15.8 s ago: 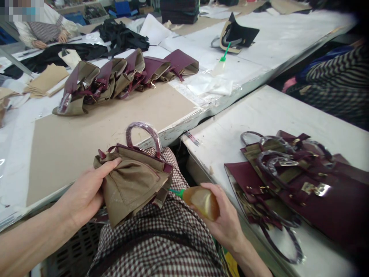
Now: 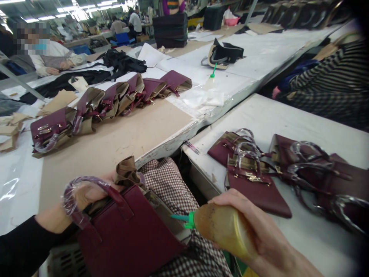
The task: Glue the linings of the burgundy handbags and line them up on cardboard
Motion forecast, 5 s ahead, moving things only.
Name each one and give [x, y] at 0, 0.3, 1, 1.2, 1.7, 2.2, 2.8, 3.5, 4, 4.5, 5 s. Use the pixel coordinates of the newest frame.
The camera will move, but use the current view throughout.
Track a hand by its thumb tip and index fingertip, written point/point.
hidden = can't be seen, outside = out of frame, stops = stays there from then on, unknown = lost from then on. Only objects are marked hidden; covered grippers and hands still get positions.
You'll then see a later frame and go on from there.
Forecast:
amber glue bottle with green nozzle: [224, 229] [231, 240] [226, 222] [222, 209] [217, 192] [199, 178] [199, 186] [202, 195] [204, 214] [209, 232] [214, 236]
burgundy handbag with olive lining: hidden hidden [130, 236] [139, 217] [147, 212] [146, 207] [145, 208] [146, 214] stops
right hand: [226, 236]/[217, 205] [232, 246]/[219, 216] [216, 227]/[215, 200] [218, 206]/[214, 197] [217, 190]/[219, 181] [194, 179]/[200, 167] [196, 187]/[199, 176] [198, 193]/[201, 184] [200, 209]/[199, 203] [210, 221]/[200, 227] [215, 226]/[204, 232]

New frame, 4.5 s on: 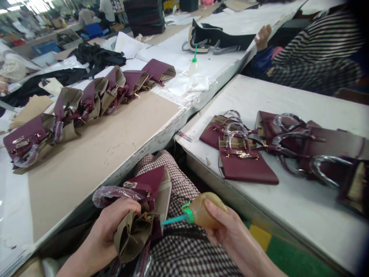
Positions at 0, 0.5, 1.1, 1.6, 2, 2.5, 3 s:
amber glue bottle with green nozzle: [206, 211] [211, 213] [242, 225] [221, 256] [222, 211] [228, 207] [230, 189]
burgundy handbag with olive lining: [143, 208] [145, 209] [147, 225] [150, 247] [151, 218] [168, 198] [160, 195]
right hand: [206, 201]/[199, 208] [211, 204]/[202, 212] [250, 212]/[216, 217] [226, 232]/[206, 231] [221, 194]/[206, 192] [229, 191]/[212, 193] [231, 169]/[209, 173]

